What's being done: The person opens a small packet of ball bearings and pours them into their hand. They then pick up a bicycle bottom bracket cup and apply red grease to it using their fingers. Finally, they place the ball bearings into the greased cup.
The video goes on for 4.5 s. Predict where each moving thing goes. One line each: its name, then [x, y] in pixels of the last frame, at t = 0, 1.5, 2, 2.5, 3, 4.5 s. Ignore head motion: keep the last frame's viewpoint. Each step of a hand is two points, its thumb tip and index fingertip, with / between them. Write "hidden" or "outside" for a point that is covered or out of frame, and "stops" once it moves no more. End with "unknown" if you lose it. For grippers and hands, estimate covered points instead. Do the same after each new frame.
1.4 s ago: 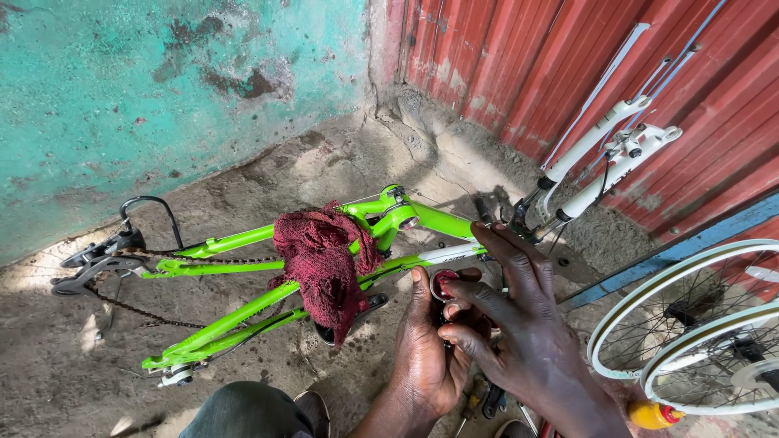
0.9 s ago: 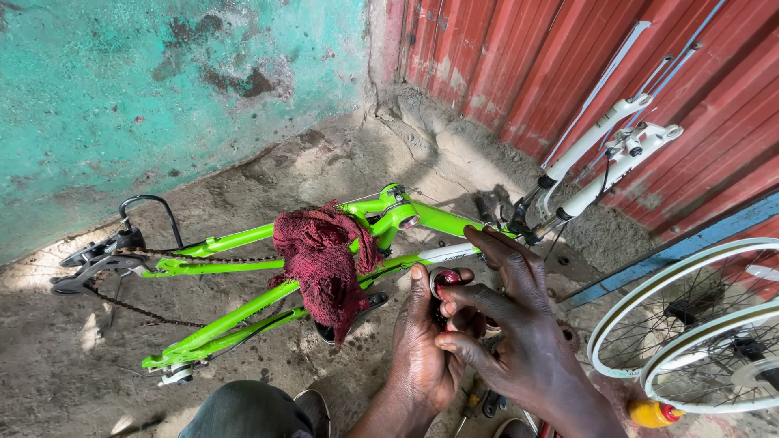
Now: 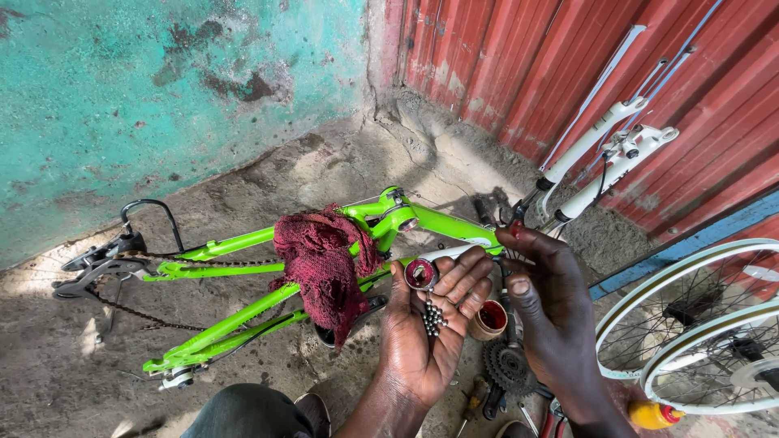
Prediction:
metal bottom bracket cup: [420, 274] [413, 264] [423, 262] [421, 263] [422, 267] [426, 251]
left hand: [392, 264]/[473, 254] [386, 255]/[444, 251] [396, 253]/[451, 247] [397, 254]/[450, 252] [392, 256]/[449, 251] [395, 253]/[445, 247]
right hand: [521, 283]/[518, 238] [463, 338]/[491, 265] [443, 357]/[436, 269] [440, 336]/[484, 251] [450, 313]/[505, 247] [465, 362]/[441, 291]

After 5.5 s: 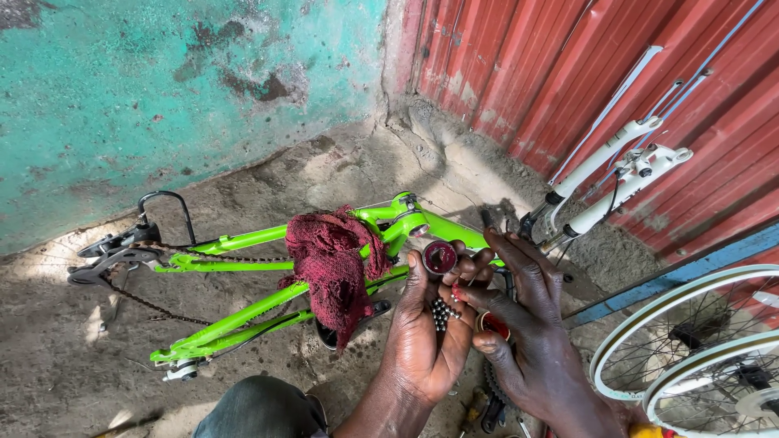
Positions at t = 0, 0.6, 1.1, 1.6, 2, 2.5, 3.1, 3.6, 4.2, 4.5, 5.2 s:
metal bottom bracket cup: [439, 257] [438, 257] [455, 270] [459, 272] [458, 275] [460, 274] [461, 273] [466, 272] [456, 266] [458, 271] [466, 275]
bunch of steel ball bearings: [442, 313] [442, 312] [451, 321] [452, 321] [450, 319] [450, 318] [450, 317] [454, 319] [446, 316] [449, 320] [455, 323]
left hand: [410, 255]/[462, 254] [410, 254]/[454, 258] [431, 270]/[471, 259] [433, 270]/[475, 260] [431, 271]/[474, 266] [432, 269]/[473, 273] [435, 268]/[464, 270] [439, 270]/[471, 266] [431, 269]/[459, 254] [434, 272]/[461, 268] [440, 276]/[474, 271]
right hand: [484, 344]/[458, 291] [504, 326]/[460, 291] [473, 349]/[464, 266] [473, 349]/[460, 271] [493, 350]/[455, 276] [505, 349]/[459, 281] [494, 354]/[459, 279] [479, 359]/[468, 275] [453, 368]/[468, 267] [439, 349]/[461, 278] [496, 326]/[479, 274]

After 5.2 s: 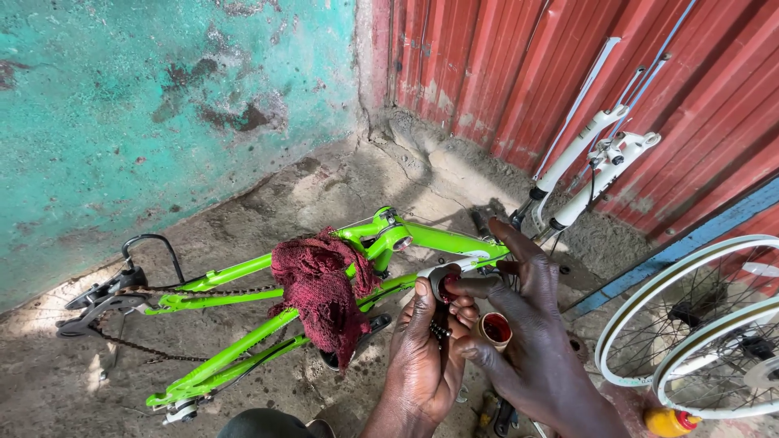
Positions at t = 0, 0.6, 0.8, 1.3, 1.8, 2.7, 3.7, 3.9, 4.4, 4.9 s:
metal bottom bracket cup: [446, 282] [441, 280] [444, 281] [451, 283] [461, 281] [453, 282] [442, 276] [442, 276] [450, 284] [428, 279]
left hand: [420, 287]/[453, 278] [414, 282]/[448, 275] [420, 285]/[453, 271] [431, 286]/[458, 275] [446, 293]/[464, 262] [438, 291]/[457, 260] [421, 284]/[439, 257] [419, 283]/[437, 257] [437, 285]/[456, 266] [402, 279]/[447, 273]
right hand: [466, 332]/[449, 282] [476, 342]/[453, 288] [446, 345]/[451, 282] [442, 343]/[459, 287] [460, 307]/[472, 279] [454, 314]/[457, 289] [538, 264]/[464, 288] [529, 282]/[479, 280] [466, 313]/[458, 288] [462, 334]/[446, 317]

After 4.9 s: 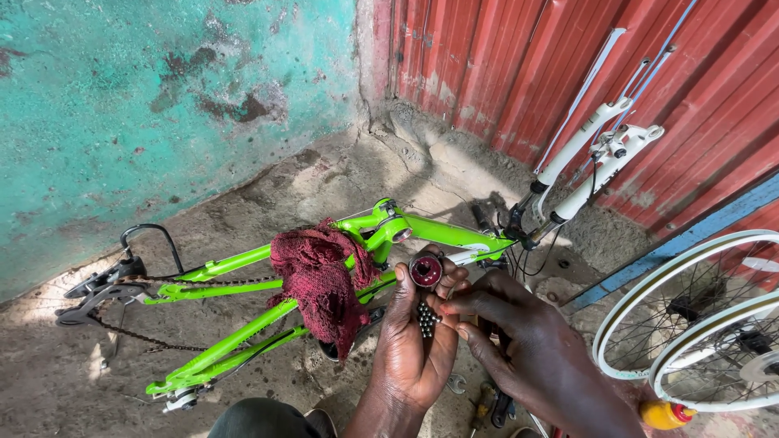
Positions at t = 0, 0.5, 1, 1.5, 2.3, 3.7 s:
metal bottom bracket cup: [426, 270] [424, 268] [425, 270] [432, 275] [440, 276] [444, 271]
left hand: [400, 270]/[445, 265] [398, 270]/[436, 257] [398, 270]/[434, 252] [406, 270]/[446, 266] [413, 275]/[444, 269] [425, 276]/[443, 253]
right hand: [459, 326]/[443, 308] [448, 329]/[427, 313] [445, 324]/[439, 314] [452, 314]/[438, 277] [450, 317]/[435, 280] [462, 307]/[454, 284]

